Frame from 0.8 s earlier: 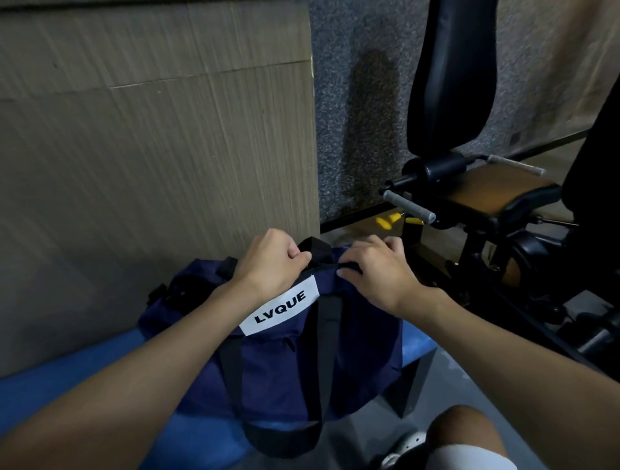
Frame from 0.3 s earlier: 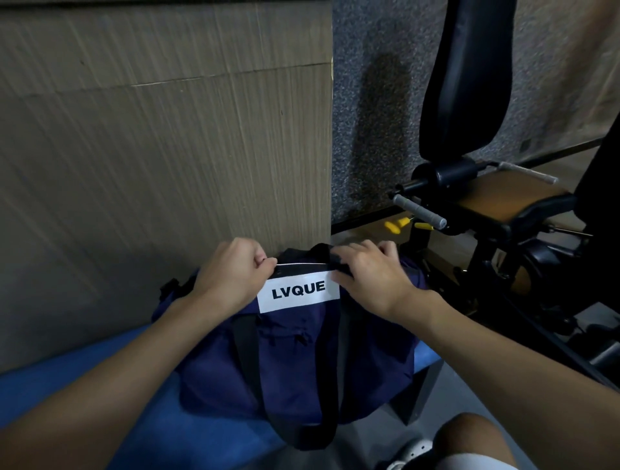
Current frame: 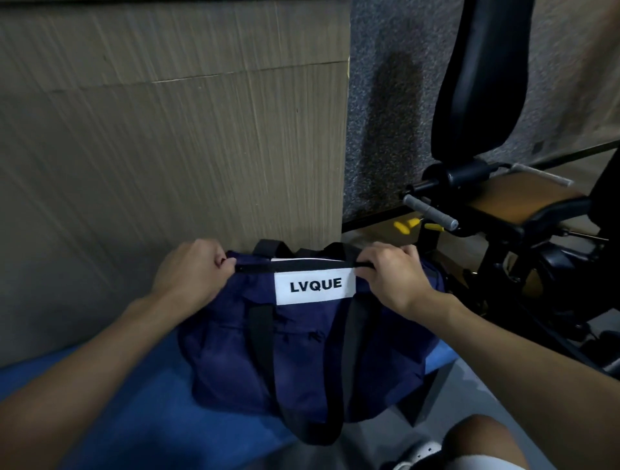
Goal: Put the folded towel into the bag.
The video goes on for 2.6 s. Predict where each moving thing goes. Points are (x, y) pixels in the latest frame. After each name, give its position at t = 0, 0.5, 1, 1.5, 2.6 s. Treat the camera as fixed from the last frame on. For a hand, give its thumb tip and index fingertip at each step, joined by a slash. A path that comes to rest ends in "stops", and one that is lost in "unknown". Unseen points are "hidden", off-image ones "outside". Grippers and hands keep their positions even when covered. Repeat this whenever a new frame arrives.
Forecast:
navy blue duffel bag: (310, 334) (305, 334) (309, 336) (249, 328) (156, 384)
left hand: (231, 257)/(221, 271) (177, 259)/(164, 267) (213, 276)/(209, 277) (115, 248)/(118, 254) (14, 360)/(27, 351)
right hand: (356, 262)/(356, 264) (363, 259)/(365, 261) (385, 267)/(383, 267) (328, 214)/(327, 221) (231, 286)/(232, 290)

